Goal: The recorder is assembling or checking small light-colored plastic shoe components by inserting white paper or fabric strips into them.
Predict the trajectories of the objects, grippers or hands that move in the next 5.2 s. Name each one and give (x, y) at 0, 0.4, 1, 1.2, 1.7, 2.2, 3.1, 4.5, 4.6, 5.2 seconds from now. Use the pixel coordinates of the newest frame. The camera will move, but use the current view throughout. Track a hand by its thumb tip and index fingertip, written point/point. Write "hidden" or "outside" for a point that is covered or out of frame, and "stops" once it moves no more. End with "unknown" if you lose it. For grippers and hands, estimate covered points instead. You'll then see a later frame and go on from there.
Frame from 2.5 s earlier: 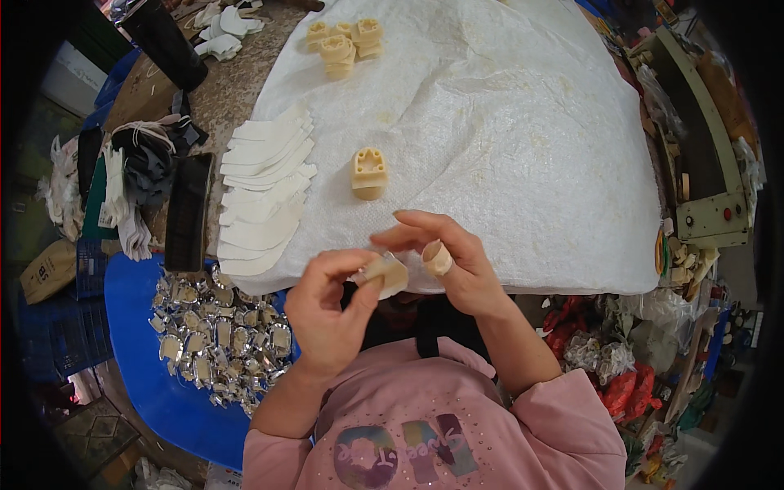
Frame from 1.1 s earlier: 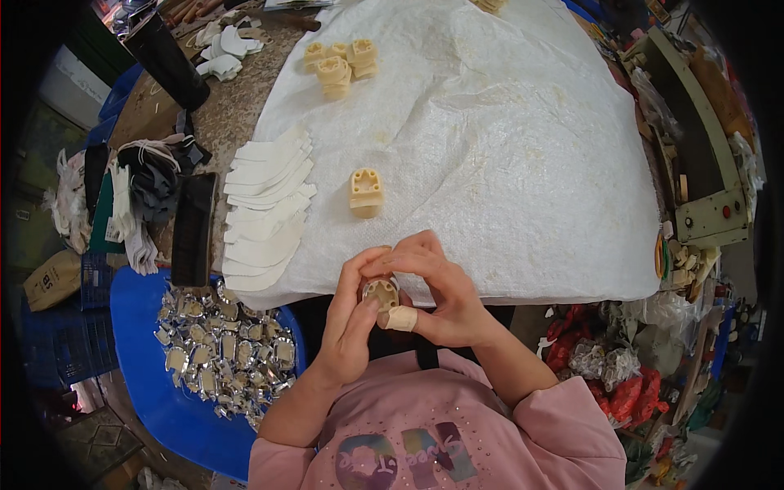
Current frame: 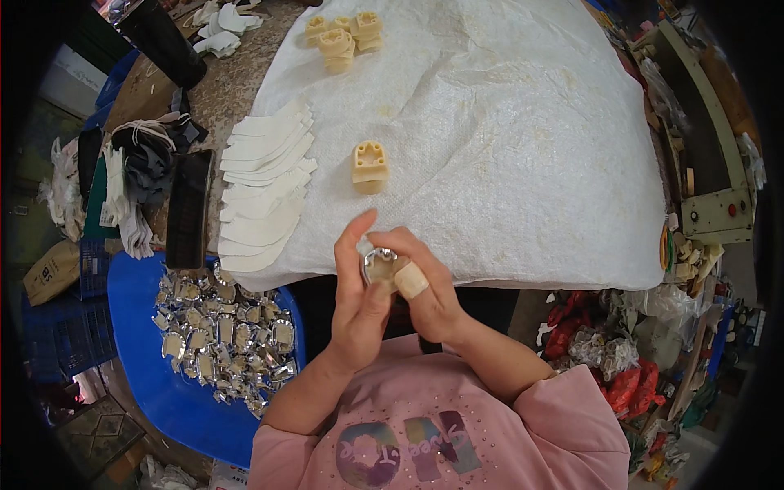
plastic heel wrapped in silver strip: (381, 268) (376, 256) (390, 277) (390, 280) (385, 271) (342, 259) (218, 289) stops
cream plastic shoe heel: (369, 157) (369, 157) (369, 157) (369, 157) (369, 157) (369, 157) (369, 157) (404, 131) (407, 130) (402, 216)
cream plastic shoe heel: (370, 176) (370, 176) (370, 176) (370, 176) (370, 176) (370, 176) (370, 176) (388, 140) (391, 139) (383, 211)
white strip with silver face: hidden hidden hidden hidden hidden hidden hidden (360, 199) (357, 196) (381, 248)
left hand: (370, 271)/(358, 213) (396, 309)/(343, 212) (386, 291)/(384, 251) (402, 290)/(375, 257) (402, 272)/(361, 256) (349, 272)/(330, 248) (271, 285)/(261, 267) (351, 205)/(368, 179) (346, 203)/(363, 177) (369, 269)/(378, 234)
right hand: (395, 274)/(372, 240) (379, 274)/(387, 247) (398, 256)/(396, 259) (408, 251)/(388, 255) (410, 239)/(380, 241) (376, 245)/(352, 227) (315, 220)/(290, 207) (411, 152)/(406, 128) (417, 145)/(417, 120) (416, 236)/(403, 223)

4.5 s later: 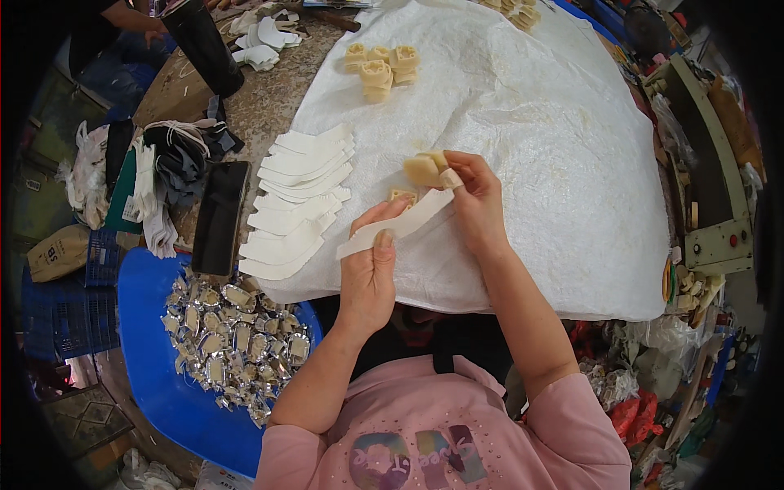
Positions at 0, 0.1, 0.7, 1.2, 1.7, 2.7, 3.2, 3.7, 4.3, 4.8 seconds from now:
cream plastic shoe heel: (432, 164) (436, 164) (428, 243) (443, 244) (465, 204) (415, 300) (405, 284) (408, 283) (424, 321) (366, 281)
cream plastic shoe heel: (418, 171) (421, 171) (411, 238) (421, 231) (424, 244) stops
white strip with silver face: (392, 225) (389, 222) (407, 272) (424, 284) (412, 287) (381, 296) (386, 287) (402, 294) (413, 313) (383, 262)
left hand: (385, 230)/(399, 207) (379, 228)/(395, 205) (397, 291)/(406, 259) (422, 292)/(426, 261) (420, 296)/(420, 263) (376, 301)/(402, 270) (369, 286)/(376, 275) (387, 299)/(396, 281) (414, 302)/(405, 305) (364, 295)/(364, 293)
right hand: (437, 184)/(434, 161) (443, 178)/(445, 155) (438, 263)/(428, 250) (443, 245)/(434, 229) (467, 219)/(468, 196) (422, 295)/(428, 287) (430, 298)/(421, 289) (427, 293)/(417, 279) (431, 318)/(422, 319) (411, 323)/(420, 284)

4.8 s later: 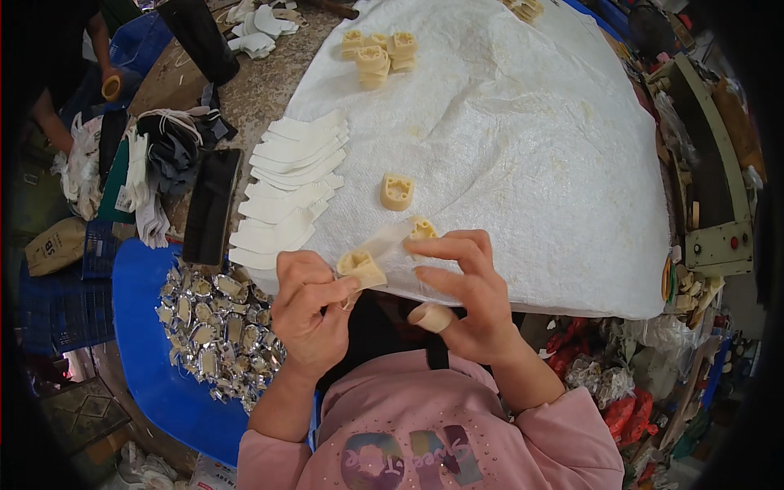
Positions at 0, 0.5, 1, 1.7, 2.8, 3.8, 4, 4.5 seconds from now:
cream plastic shoe heel: (361, 268) (410, 306) (409, 289) (400, 293) (416, 293) (409, 306) (395, 297) (397, 279)
white strip with silver face: (380, 249) (422, 292) (417, 291) (406, 294) (418, 307) (410, 298) (396, 291) (396, 274)
left hand: (360, 284)/(359, 282) (394, 316)/(401, 313) (391, 297)/(394, 302) (400, 296)/(395, 285) (409, 329)/(411, 299) (392, 302)/(390, 245) (382, 294)/(375, 245) (416, 334)/(360, 234)
right hand: (408, 314)/(418, 273) (456, 291)/(433, 277) (429, 292)/(412, 279) (424, 280)/(411, 256) (423, 311)/(421, 252) (408, 304)/(383, 277) (410, 305)/(390, 265) (400, 289)/(413, 266)

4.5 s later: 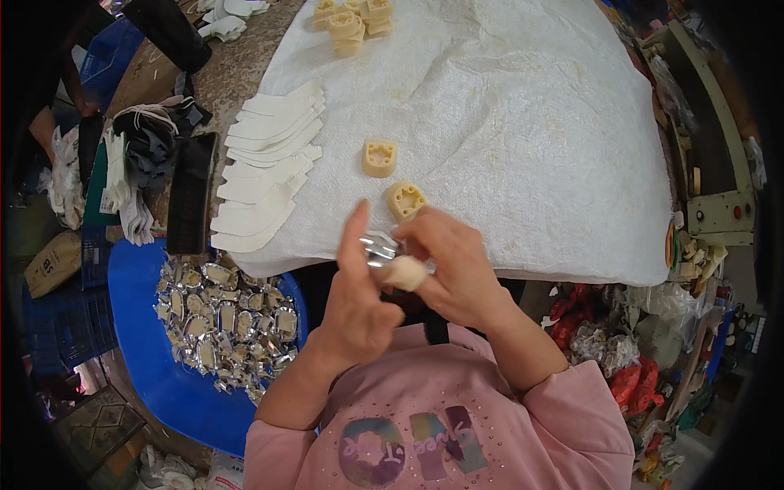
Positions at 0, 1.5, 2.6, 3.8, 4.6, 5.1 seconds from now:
cream plastic shoe heel: (381, 252) (393, 270) hidden hidden hidden hidden
cream plastic shoe heel: (407, 201) (407, 201) (407, 201) (407, 201) (377, 255) (388, 262)
white strip with silver face: (380, 247) (403, 281) hidden hidden hidden hidden
white strip with silver face: hidden hidden hidden (320, 234) (333, 246) (346, 260)
left hand: (404, 312)/(337, 207) (419, 270)/(370, 258) (317, 248)/(311, 219) (311, 243)/(347, 208) (330, 245)/(361, 218) (347, 262)/(378, 230)
right hand: (386, 264)/(400, 238) (412, 250)/(381, 237) (300, 188)/(296, 182) (389, 213)/(353, 195) (392, 262)/(389, 232) (400, 258)/(399, 246)

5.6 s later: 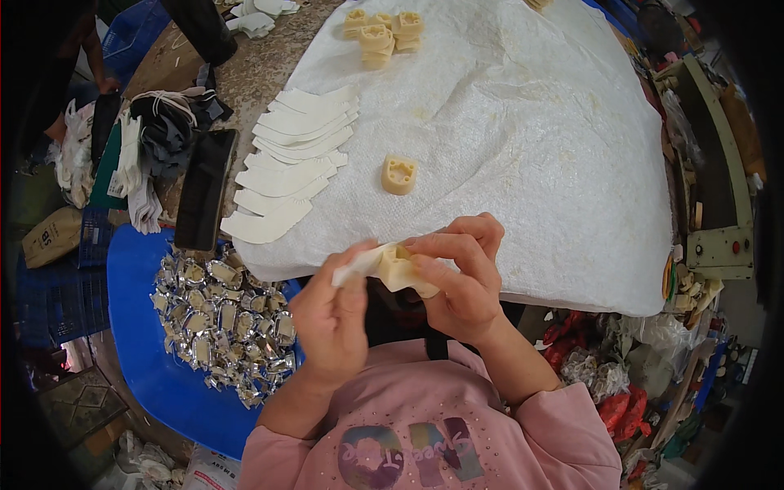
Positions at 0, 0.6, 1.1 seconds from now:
cream plastic shoe heel: (398, 265) (397, 264) (423, 295)
white strip with silver face: (374, 265) (390, 276) (406, 287)
left hand: (357, 274)/(367, 243) (385, 279)/(388, 258) (401, 285)/(396, 279)
right hand: (412, 277)/(415, 261) (419, 281)/(413, 279) (431, 294)/(420, 288)

